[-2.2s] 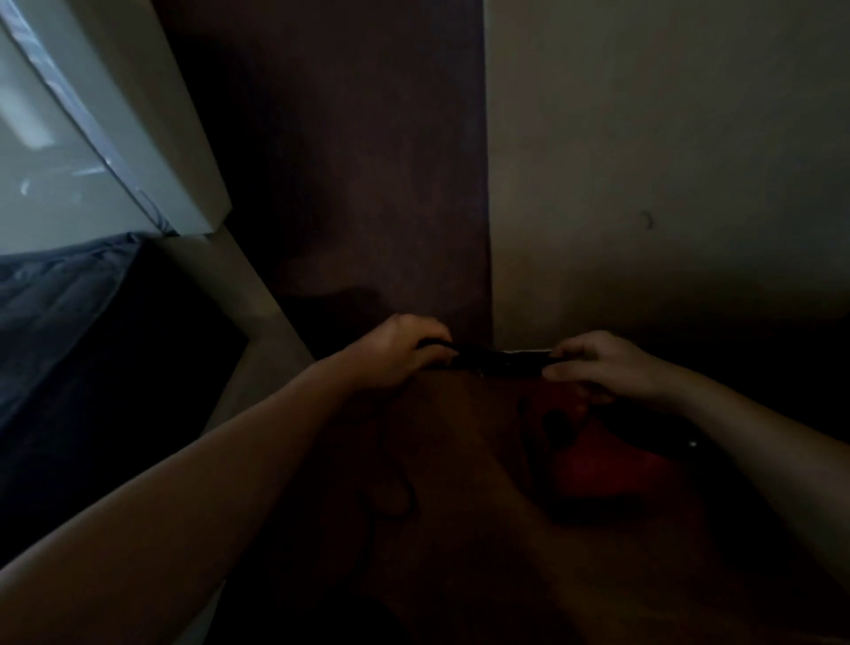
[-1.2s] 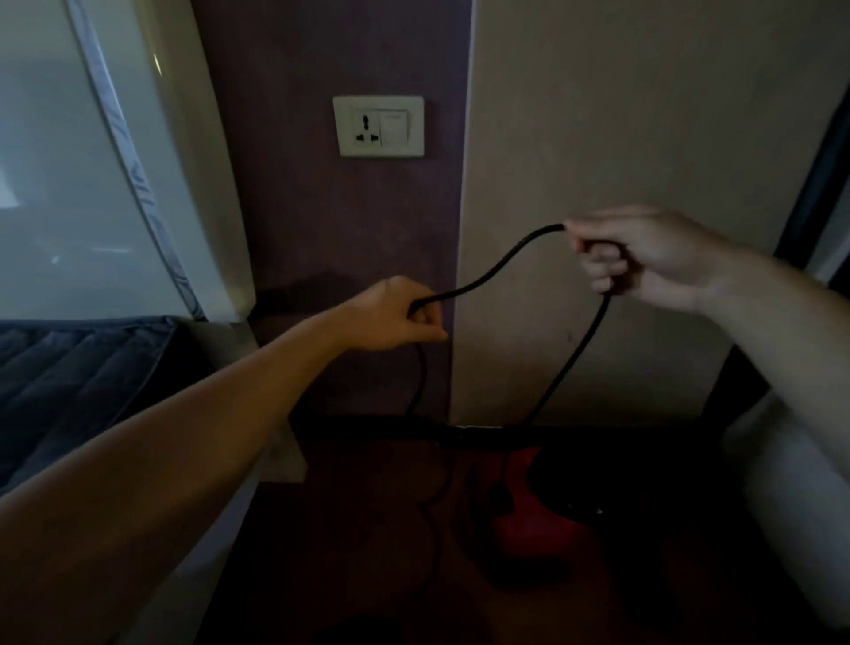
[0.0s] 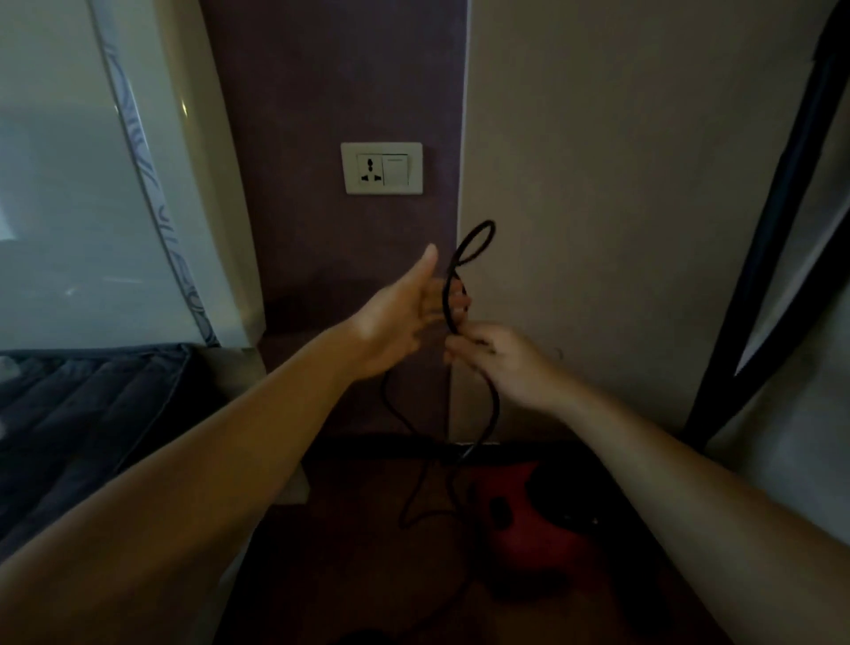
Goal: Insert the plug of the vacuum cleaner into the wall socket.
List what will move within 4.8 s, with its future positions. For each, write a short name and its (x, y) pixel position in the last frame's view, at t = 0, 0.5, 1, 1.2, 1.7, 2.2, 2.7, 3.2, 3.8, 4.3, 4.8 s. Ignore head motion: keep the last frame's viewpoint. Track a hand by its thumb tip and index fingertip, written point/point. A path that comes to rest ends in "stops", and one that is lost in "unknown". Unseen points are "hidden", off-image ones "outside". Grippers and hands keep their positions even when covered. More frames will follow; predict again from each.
black power cord with plug: (452, 273) (503, 339) (458, 348) (452, 339) (487, 333) (477, 327) (517, 337) (505, 308) (407, 216) (361, 193) (362, 188)
left hand: (436, 252)/(473, 292) (471, 384)/(480, 381) (453, 278)/(467, 277) (442, 270)/(453, 265) (474, 409)/(480, 412) (413, 287)/(412, 300) (442, 340)/(449, 368) (486, 322)/(503, 338) (396, 216)/(405, 233) (364, 190)/(365, 192) (366, 185)/(364, 189)
right hand: (443, 338)/(439, 358) (467, 258)/(465, 290) (448, 426)/(459, 418) (453, 385)/(476, 429) (464, 252)/(478, 296) (503, 384)/(503, 412) (511, 352)/(528, 362) (480, 339)/(469, 297) (490, 199)/(477, 148) (434, 178)/(417, 116) (435, 177)/(417, 118)

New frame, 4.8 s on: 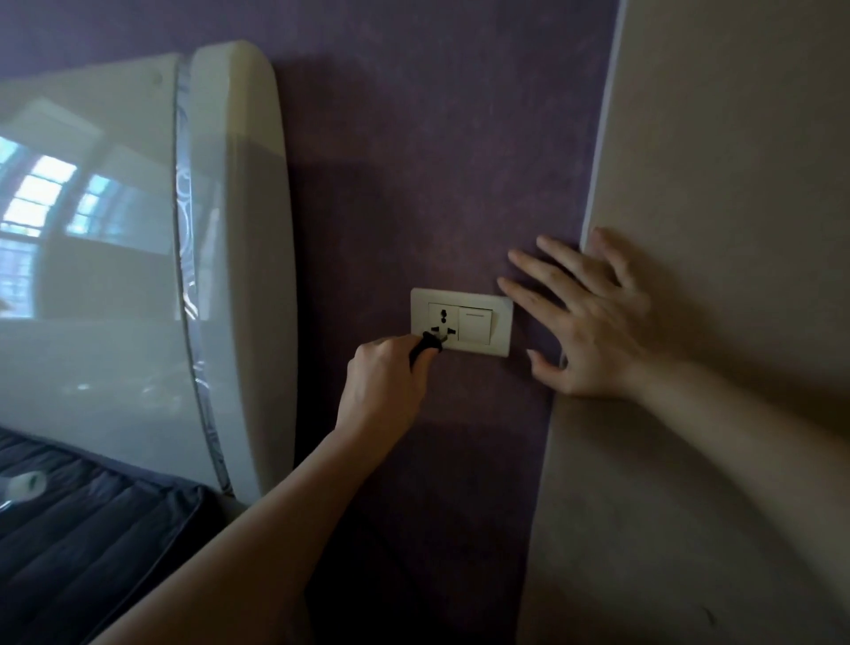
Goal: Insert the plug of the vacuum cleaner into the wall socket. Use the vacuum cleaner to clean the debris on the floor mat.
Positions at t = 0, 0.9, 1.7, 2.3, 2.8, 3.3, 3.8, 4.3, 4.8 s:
left hand: (431, 344)/(431, 346) (440, 335)/(428, 350) (452, 337)/(438, 345) (427, 116)/(406, 109) unknown
right hand: (527, 345)/(510, 269) (520, 339)/(506, 271) (531, 348)/(511, 280) (532, 134)/(523, 92) unknown

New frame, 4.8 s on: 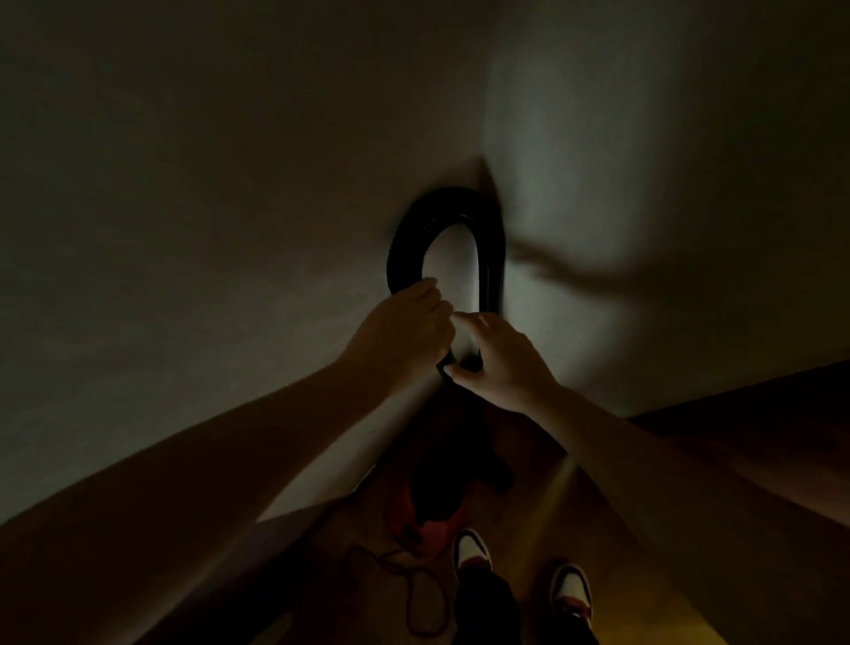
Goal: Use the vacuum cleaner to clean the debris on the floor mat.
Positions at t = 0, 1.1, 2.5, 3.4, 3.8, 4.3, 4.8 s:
black vacuum wand with hose and floor nozzle: (442, 366) (626, 515) outside outside outside outside outside
left hand: (430, 341)/(425, 335) (550, 450)/(527, 434) outside outside outside outside outside
right hand: (445, 370)/(454, 314) (561, 508)/(568, 469) outside outside outside outside outside

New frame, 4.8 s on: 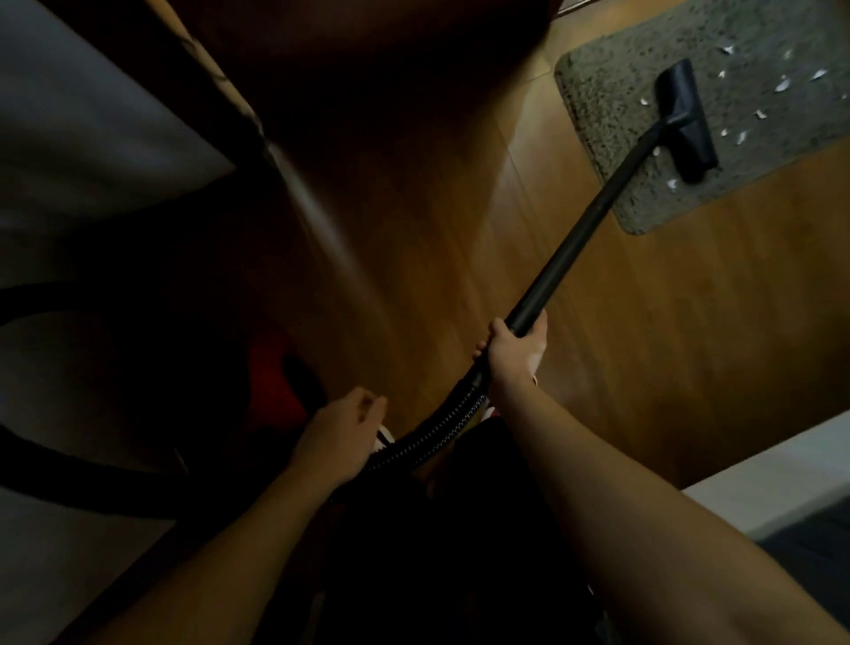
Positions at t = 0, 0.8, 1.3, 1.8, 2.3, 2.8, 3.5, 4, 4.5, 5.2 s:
black vacuum wand with hose and floor nozzle: (564, 257) (494, 322) (515, 303) (537, 283) (559, 263) (620, 209) (657, 166) (555, 170) (591, 131) (666, 112)
left hand: (384, 395)/(384, 406) (304, 436)/(251, 436) unknown
right hand: (498, 328)/(542, 307) (461, 363)/(485, 341) unknown

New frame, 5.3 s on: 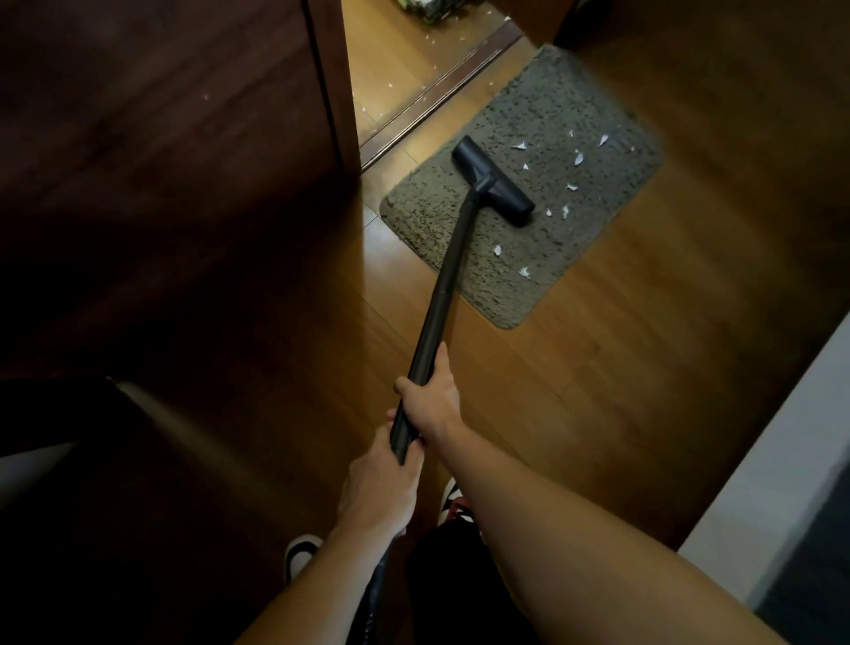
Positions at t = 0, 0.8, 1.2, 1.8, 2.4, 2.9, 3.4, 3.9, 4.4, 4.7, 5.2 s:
black vacuum wand with hose and floor nozzle: (440, 306) (382, 424) (436, 386) (512, 321) (427, 407) (403, 436) (482, 392) (536, 330) (441, 375) (393, 420) (424, 395)
left hand: (417, 435)/(399, 422) (323, 587)/(317, 543) (395, 535)/(389, 513) (490, 444)/(475, 438) (377, 552)/(377, 551) (351, 598)/(341, 596) (450, 533)/(436, 534) (512, 451)/(496, 455) (410, 523)/(404, 526) (341, 587)/(337, 579) (385, 553)/(382, 550)
right hand: (399, 379)/(445, 339) (324, 509)/(384, 455) (384, 463)/(435, 418) (469, 388)/(513, 351) (372, 477)/(429, 430) (355, 497)/(380, 470) (435, 447)/(448, 431) (492, 386)/(502, 374) (397, 432)/(418, 407) (343, 484)/(371, 453) (382, 464)/(400, 436)

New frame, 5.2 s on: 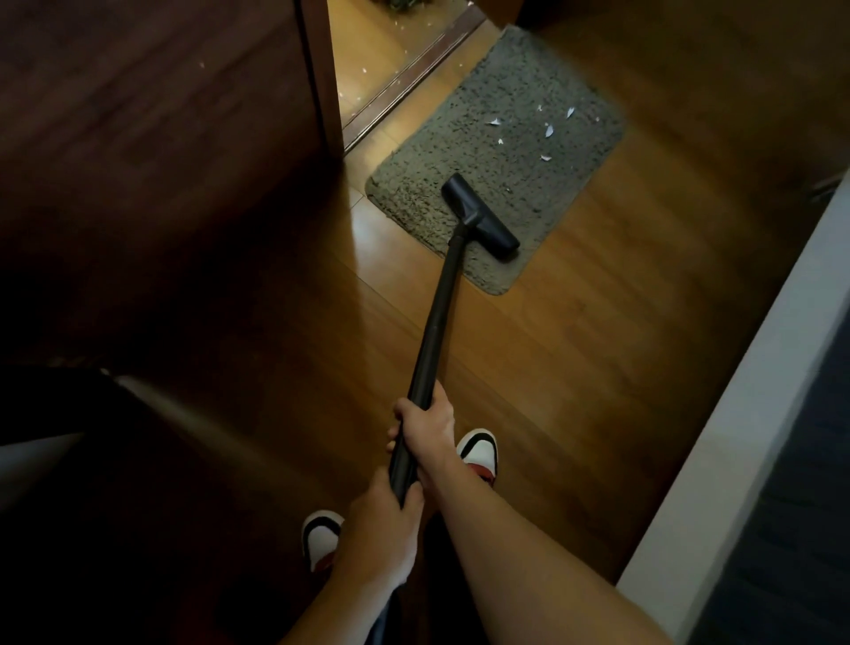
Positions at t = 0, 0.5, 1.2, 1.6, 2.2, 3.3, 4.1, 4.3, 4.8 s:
black vacuum wand with hose and floor nozzle: (433, 335) (501, 260) (462, 260) (367, 310) (386, 263) (483, 173) (382, 256) (403, 245) (518, 203)
left hand: (414, 475)/(410, 476) (501, 372)/(492, 380) (458, 366)/(442, 363) (336, 442)/(321, 417) (358, 385)/(347, 363) (472, 264)/(458, 263) (331, 373)/(329, 361) (359, 353)/(354, 345) (492, 292)/(483, 297)
right hand: (399, 406)/(412, 381) (471, 322)/(483, 300) (431, 320)/(445, 303) (329, 380)/(353, 355) (351, 334)/(367, 316) (449, 234)/(463, 223) (330, 324)/(363, 302) (358, 306)/(392, 291) (474, 263)/(487, 257)

